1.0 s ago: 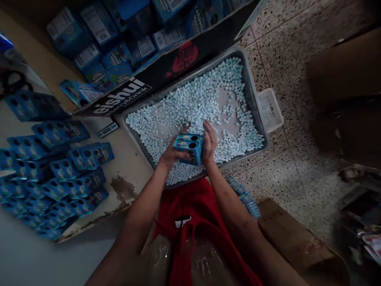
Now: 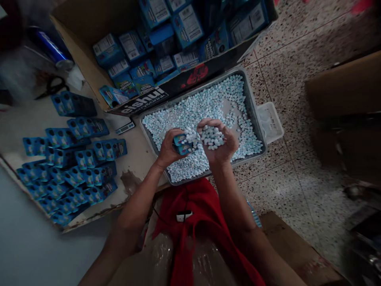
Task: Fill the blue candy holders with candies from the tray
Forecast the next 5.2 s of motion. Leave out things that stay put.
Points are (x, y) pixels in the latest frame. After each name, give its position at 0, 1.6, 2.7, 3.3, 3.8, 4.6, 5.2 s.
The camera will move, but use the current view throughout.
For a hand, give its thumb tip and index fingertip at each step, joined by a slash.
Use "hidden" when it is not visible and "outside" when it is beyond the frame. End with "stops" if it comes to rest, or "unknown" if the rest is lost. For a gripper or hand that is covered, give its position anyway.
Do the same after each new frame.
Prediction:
pair of blue candy holders: (183, 143) (213, 131) (176, 134) (170, 143) (173, 145) (170, 144) (178, 140)
left hand: (193, 156)/(185, 136) (205, 148)/(211, 124) (190, 145)/(175, 127) (180, 153)/(166, 136) (180, 154)/(172, 138) (181, 155)/(168, 133) (181, 148)/(176, 130)

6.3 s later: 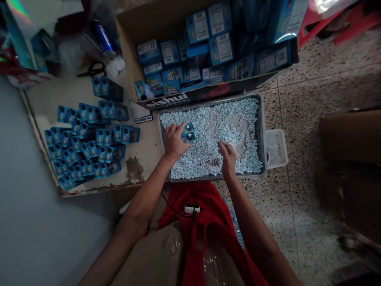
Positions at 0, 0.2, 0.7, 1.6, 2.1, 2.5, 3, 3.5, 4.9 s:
pair of blue candy holders: (188, 133) (185, 134) (133, 161) (126, 149) stops
blue candy holder: (148, 52) (148, 52) (148, 52) (150, 53) (131, 61) (130, 65) (172, 112) (158, 136) (217, 135)
blue candy holder: (198, 27) (198, 27) (198, 27) (190, 32) (188, 33) (174, 81) (184, 105) (164, 140) (219, 143)
left hand: (190, 140)/(188, 124) (186, 141)/(182, 125) (139, 163)/(127, 154) (157, 55)/(155, 48) (118, 47)/(125, 54) (136, 75)/(126, 64) (157, 107)/(164, 107) (168, 140)/(152, 135) (218, 150)/(216, 134)
right hand: (222, 145)/(218, 143) (212, 141)/(212, 140) (202, 145)/(209, 138) (189, 60)/(186, 52) (186, 56)/(181, 60) (178, 93)/(187, 83) (189, 126)/(184, 118) (188, 144)/(182, 141) (230, 132)/(217, 128)

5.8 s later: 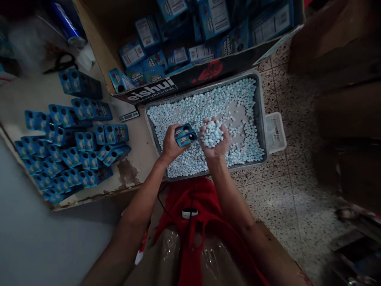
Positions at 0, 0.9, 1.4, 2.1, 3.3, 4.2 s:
blue candy holder: (184, 131) (185, 138) (180, 130) (162, 120) (187, 117) (183, 131)
blue candy holder: (186, 139) (187, 145) (180, 137) (166, 128) (191, 126) (184, 140)
left hand: (191, 145)/(183, 129) (188, 149)/(188, 131) (183, 140)/(179, 124) (175, 130)/(155, 118) (193, 132)/(186, 112) (191, 145)/(186, 126)
right hand: (220, 124)/(207, 121) (219, 122)/(199, 129) (194, 150)/(187, 138) (190, 142)/(186, 142) (232, 120)/(222, 120) (210, 124)/(203, 125)

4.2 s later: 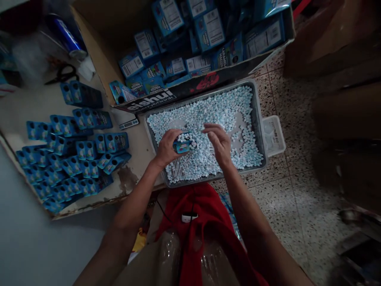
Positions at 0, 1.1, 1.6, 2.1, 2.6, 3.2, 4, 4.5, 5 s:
blue candy holder: (183, 139) (180, 143) (167, 133) (175, 136) (178, 141) (184, 146) (42, 191) outside (15, 133)
blue candy holder: (183, 147) (181, 150) (170, 141) (176, 145) (180, 148) (184, 156) (39, 205) outside outside
blue candy holder: (210, 30) (210, 30) (210, 30) (210, 30) (210, 30) (210, 30) (210, 30) (210, 30) (201, 40)
left hand: (191, 152)/(185, 134) (182, 151)/(181, 138) (178, 145)/(166, 129) (176, 149)/(174, 132) (183, 155)/(175, 136) (191, 162)/(182, 141) (67, 192)/(28, 196) outside unknown
right hand: (209, 133)/(202, 134) (188, 140)/(176, 137) (176, 166)/(176, 151) (201, 125)/(200, 125) (213, 140)/(210, 138) (192, 161)/(192, 136) (168, 167)/(174, 146) (159, 146)/(167, 141) (163, 36)/(173, 33)

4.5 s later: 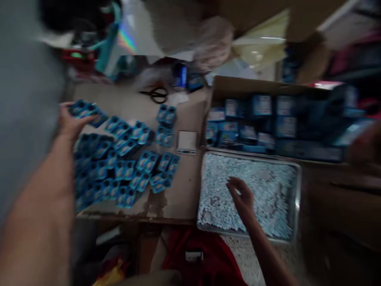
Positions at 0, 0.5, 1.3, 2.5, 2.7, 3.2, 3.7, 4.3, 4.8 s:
blue candy holder: (89, 110) (111, 118) stops
blue candy holder: (82, 112) (105, 115) stops
blue candy holder: (286, 127) (282, 123) (280, 139) (248, 185) (249, 192) (241, 197) (235, 196) (207, 177) (211, 186)
blue candy holder: (229, 130) (229, 130) (238, 118) (261, 179) (263, 186) (255, 194) (244, 190) (212, 169) (217, 178)
right hand: (229, 185)/(231, 181) (279, 120)/(281, 118) (299, 155)/(340, 136) (289, 196)/(272, 186) (291, 202)/(272, 193) (269, 208)/(263, 194) (248, 208)/(260, 190) (222, 173)/(216, 165) (282, 171)/(285, 163)

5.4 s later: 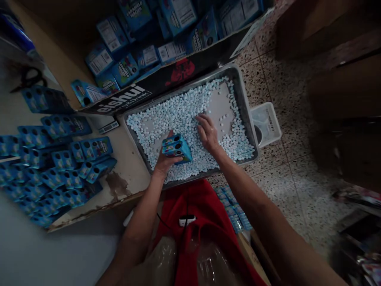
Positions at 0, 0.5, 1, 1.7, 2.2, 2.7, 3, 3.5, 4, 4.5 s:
blue candy holder: (177, 151) (190, 150) (174, 148) (165, 147) (163, 133) (186, 147) (169, 147) (164, 144) (165, 144) (158, 142)
blue candy holder: (174, 142) (189, 138) (171, 140) (163, 138) (164, 123) (190, 136) (168, 136) (162, 135) (162, 135) (155, 131)
left hand: (182, 159)/(173, 135) (197, 164)/(191, 130) (180, 153)/(169, 134) (175, 154)/(163, 134) (165, 145)/(163, 115) (188, 159)/(193, 120) (172, 154)/(166, 132) (173, 148)/(162, 132) (173, 151)/(161, 134) (165, 150)/(152, 129)
right hand: (199, 126)/(194, 118) (213, 115)/(193, 116) (199, 124)/(178, 124) (176, 143)/(158, 147) (193, 103)/(195, 91) (200, 117)/(192, 115) (207, 115)/(200, 115) (198, 119)/(181, 119) (191, 122)/(174, 121) (183, 151)/(184, 138)

